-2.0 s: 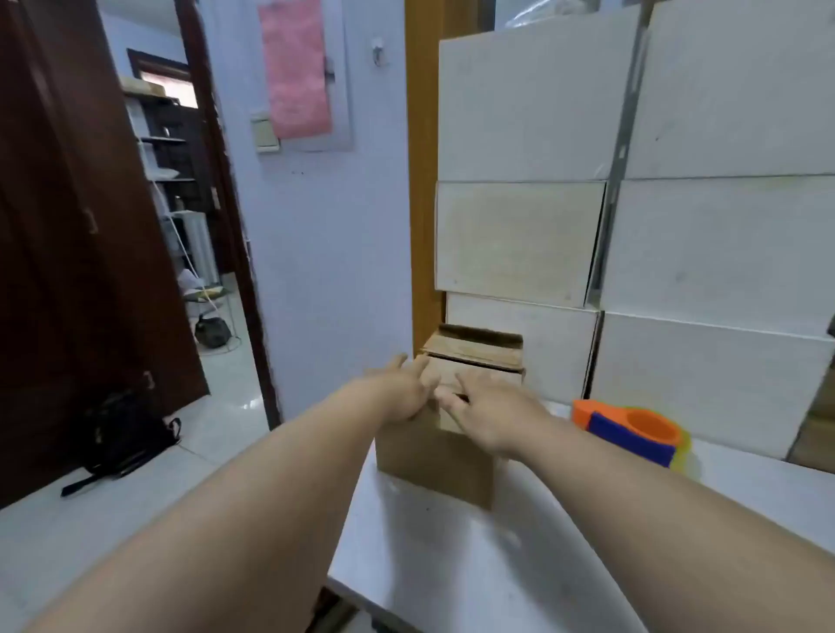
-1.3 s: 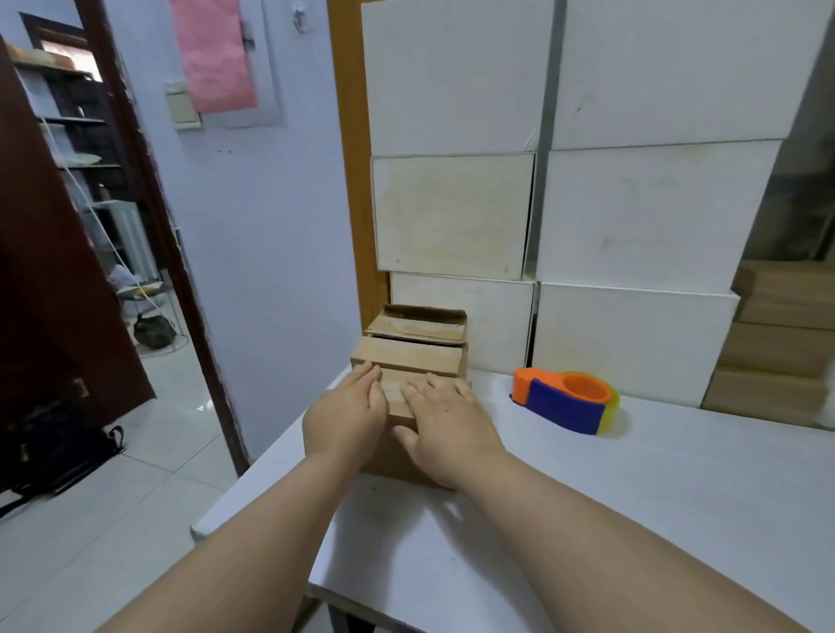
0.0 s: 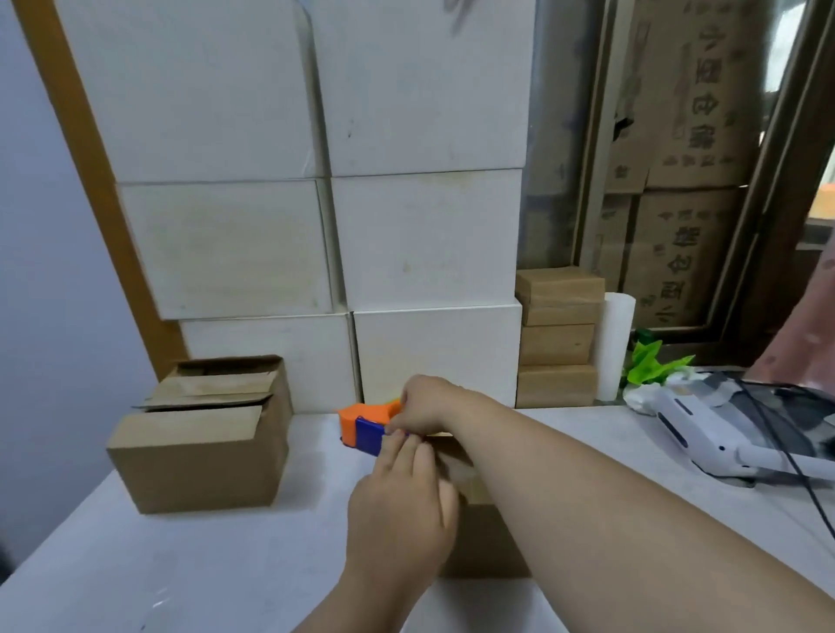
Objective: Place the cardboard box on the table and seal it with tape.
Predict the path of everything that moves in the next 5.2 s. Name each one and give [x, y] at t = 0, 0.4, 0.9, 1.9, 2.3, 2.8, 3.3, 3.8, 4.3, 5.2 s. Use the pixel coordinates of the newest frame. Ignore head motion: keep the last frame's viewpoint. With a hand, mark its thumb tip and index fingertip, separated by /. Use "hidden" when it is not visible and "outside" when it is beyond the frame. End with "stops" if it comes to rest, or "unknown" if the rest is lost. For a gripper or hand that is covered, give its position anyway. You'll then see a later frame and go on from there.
small brown cardboard box: [470, 519] [468, 531] [490, 515] [467, 515] stops
orange and blue tape dispenser: [378, 427] [376, 429] [488, 380] [507, 415] [501, 416] [463, 428] [451, 440] [446, 445] [445, 448] [460, 439]
left hand: [433, 484]/[430, 474] [439, 486]/[430, 463] [445, 476]/[439, 469] [396, 344]/[439, 386] [409, 404]/[433, 403] [360, 459]/[375, 478] [371, 476]/[393, 468] [361, 459]/[382, 463] [441, 499]/[422, 454] [436, 491]/[412, 430]
right hand: [391, 433]/[405, 425] [390, 445]/[401, 436] [499, 339]/[489, 360] [496, 359]/[489, 383] [482, 358]/[485, 388] [416, 377]/[450, 403] [392, 394]/[436, 410] [386, 404]/[434, 415] [384, 414]/[435, 413] [401, 415]/[451, 411]

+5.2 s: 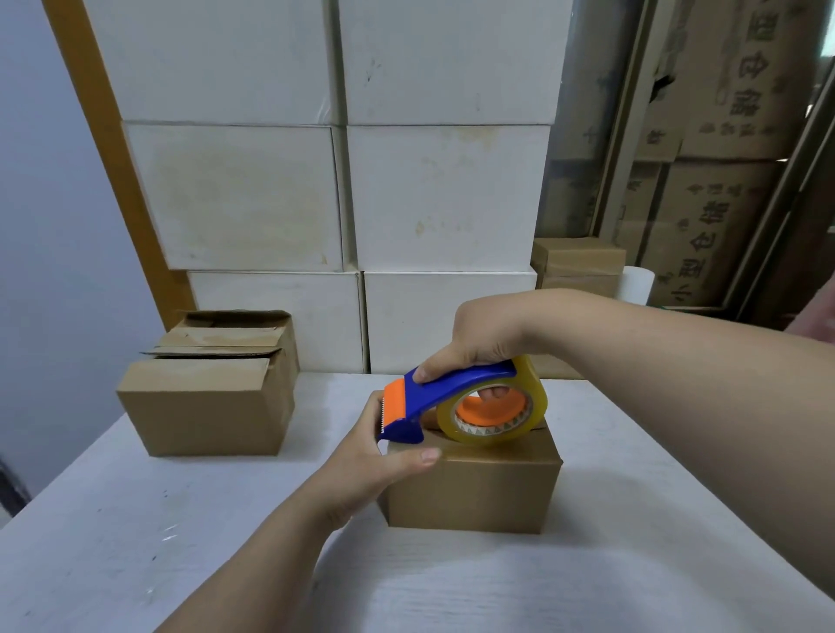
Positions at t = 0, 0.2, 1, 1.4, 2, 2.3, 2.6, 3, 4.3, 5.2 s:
small brown cardboard box: [470, 478] [469, 472] [476, 476] [478, 463] [481, 463] [483, 462] [483, 462] [483, 463] [494, 507] [494, 507]
orange and blue tape dispenser: [468, 401] [517, 396] [528, 399] [610, 401] [673, 440] [640, 443] [636, 436] [604, 445] [588, 378] [621, 422]
left hand: [442, 449]/[420, 389] [439, 454]/[415, 407] [486, 474]/[465, 418] [479, 474]/[457, 397] [480, 473]/[457, 396] [479, 473]/[458, 396] [480, 473]/[457, 402] [480, 474]/[457, 399] [439, 327]/[449, 346] [495, 391]/[509, 410]
right hand: [411, 372]/[461, 372] [452, 366]/[505, 370] [460, 378]/[510, 374] [556, 360]/[603, 380] [634, 400]/[651, 426] [589, 414]/[624, 435] [569, 407]/[618, 418] [554, 425]/[595, 407] [580, 313]/[559, 349] [608, 355]/[584, 388]

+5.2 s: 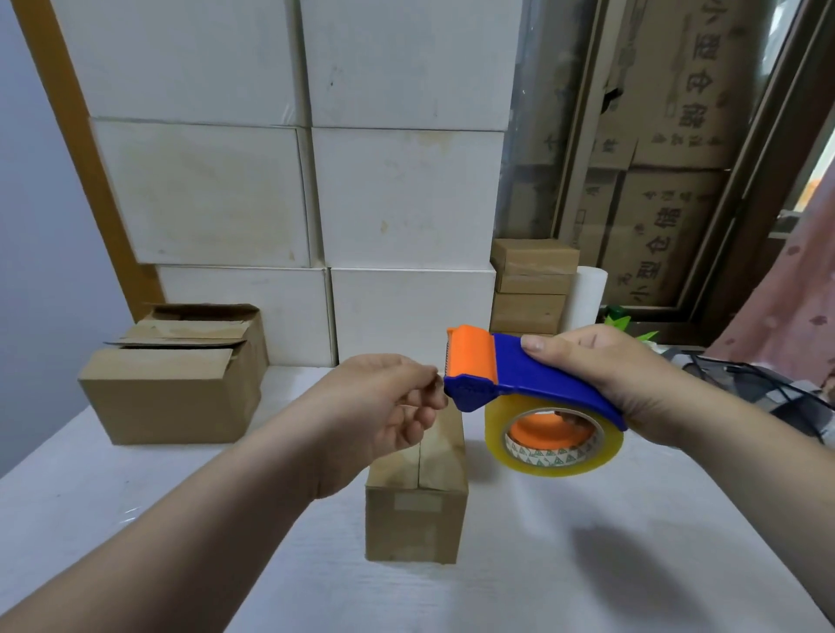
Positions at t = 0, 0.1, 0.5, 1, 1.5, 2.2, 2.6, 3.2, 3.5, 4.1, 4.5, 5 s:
small brown cardboard box: [417, 486] [417, 486] [417, 486] [417, 486] [417, 486] [415, 467] [416, 462] [416, 460] [415, 459] stops
orange and blue tape dispenser: [538, 399] [537, 408] [580, 444] [585, 463] [583, 473] [546, 504] [546, 503] [569, 498] [569, 497] [561, 488] [567, 471] [549, 391]
left hand: [431, 374]/[442, 390] [420, 373]/[426, 399] [370, 392]/[367, 423] [380, 420]/[360, 454] [381, 424]/[367, 458] [370, 437]/[374, 448] [496, 540]/[470, 449] [464, 536]/[448, 453] [464, 531]/[447, 451] [462, 533]/[452, 451] [459, 536]/[452, 454] [483, 527]/[462, 434]
right hand: [523, 338]/[512, 371] [519, 343]/[508, 376] [545, 379]/[545, 419] [554, 403]/[554, 439] [540, 412]/[557, 451] [511, 454]/[538, 490] [511, 450]/[533, 488] [550, 452]/[558, 487] [551, 452]/[556, 487] [512, 444]/[551, 476] [494, 437]/[556, 440] [502, 347]/[565, 375]

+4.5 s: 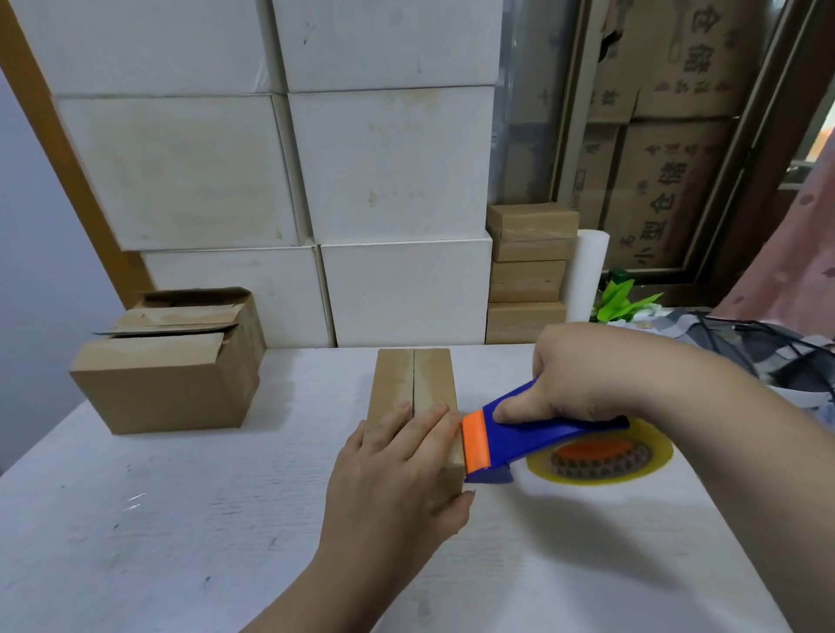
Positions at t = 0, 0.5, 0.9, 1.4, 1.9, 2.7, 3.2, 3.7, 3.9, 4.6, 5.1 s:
small brown cardboard box: [415, 436] [409, 435] [415, 453] [415, 453] [415, 453] [415, 453] [419, 457] [409, 455] stops
orange and blue tape dispenser: [569, 437] [553, 359] [506, 324] [510, 335] [558, 355] [541, 379] [535, 394] [539, 388] [536, 376] [482, 379] [512, 422]
left hand: [462, 507]/[452, 427] [484, 498]/[460, 405] [411, 270]/[442, 310] [394, 292]/[396, 332] [360, 338]/[358, 360] [365, 350]/[360, 378] [473, 393]/[445, 344] [456, 397]/[445, 343] stops
right hand: [493, 407]/[558, 407] [499, 314]/[566, 340] [478, 261]/[478, 301] [473, 277]/[482, 314] [509, 303]/[535, 337] [492, 332]/[523, 362] [495, 345]/[515, 376] [495, 345]/[525, 373] [477, 340]/[520, 359] [459, 342]/[489, 341] [494, 454]/[520, 441]

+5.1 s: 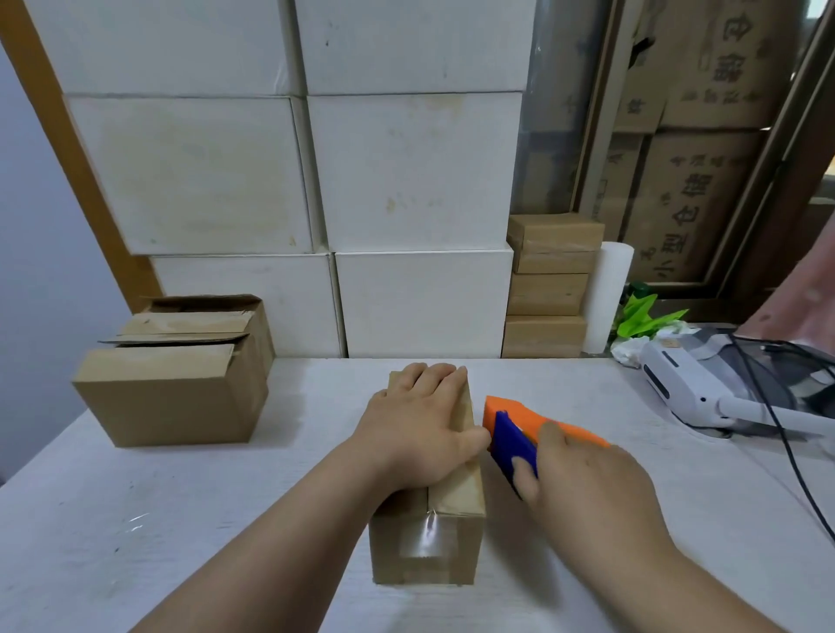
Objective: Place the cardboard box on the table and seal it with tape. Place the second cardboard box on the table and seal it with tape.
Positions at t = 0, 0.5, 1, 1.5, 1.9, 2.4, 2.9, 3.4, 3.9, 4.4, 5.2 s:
small brown cardboard box: [428, 482] [434, 497] [427, 454] [389, 404] [477, 332] [558, 329] [547, 345] [545, 345] [543, 342] [549, 343] [515, 350]
small brown cardboard box: [170, 393] [170, 393] [170, 393] [170, 393] [170, 393] [170, 393] [170, 393] [170, 393] [170, 393] [170, 393] [194, 399]
orange and blue tape dispenser: [532, 444] [551, 506] [545, 492] stops
left hand: [483, 424]/[466, 363] [492, 411]/[482, 390] [494, 476]/[478, 462] [349, 406]/[299, 378] [437, 309]/[404, 281] [524, 314]/[511, 294] [513, 359]/[499, 313] [507, 379]/[508, 361] [505, 381]/[507, 366] [451, 388]/[452, 371] [117, 350]/[139, 313]
right hand: [520, 483]/[551, 472] [520, 581]/[560, 543] [439, 360]/[441, 353] [444, 355]/[440, 377] [537, 292]/[526, 294] [624, 301]/[601, 314] [600, 322]/[580, 332] [608, 309]/[597, 321] [605, 310]/[596, 315] [605, 303]/[617, 314] [135, 335]/[179, 336]

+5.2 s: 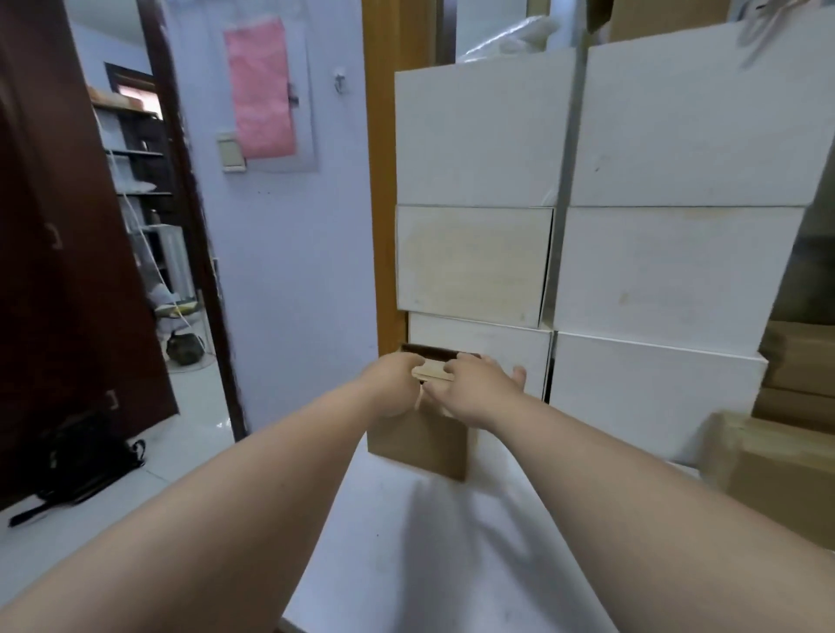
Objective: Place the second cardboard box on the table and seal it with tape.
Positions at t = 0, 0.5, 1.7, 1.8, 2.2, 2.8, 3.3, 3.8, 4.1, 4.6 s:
small brown cardboard box: [420, 431] [425, 431] [577, 497] [595, 505] [647, 597] [672, 613] [675, 611] [674, 608] [690, 607] [690, 607]
orange and blue tape dispenser: outside outside outside outside outside outside outside [752, 520] stops
left hand: [408, 384]/[417, 358] [398, 384]/[401, 382] [542, 452]/[541, 439] [563, 461]/[560, 447] [609, 557]/[602, 527] [608, 559]/[612, 529] [594, 548]/[608, 548] [589, 547]/[600, 546] [580, 435]/[591, 452] [647, 433]/[669, 470]
right hand: [428, 377]/[443, 382] [430, 428]/[456, 388] [608, 510]/[628, 463] [632, 523]/[653, 474] outside/[720, 548] outside outside [761, 458]/[737, 474] [755, 456]/[726, 477] [755, 453]/[729, 479]

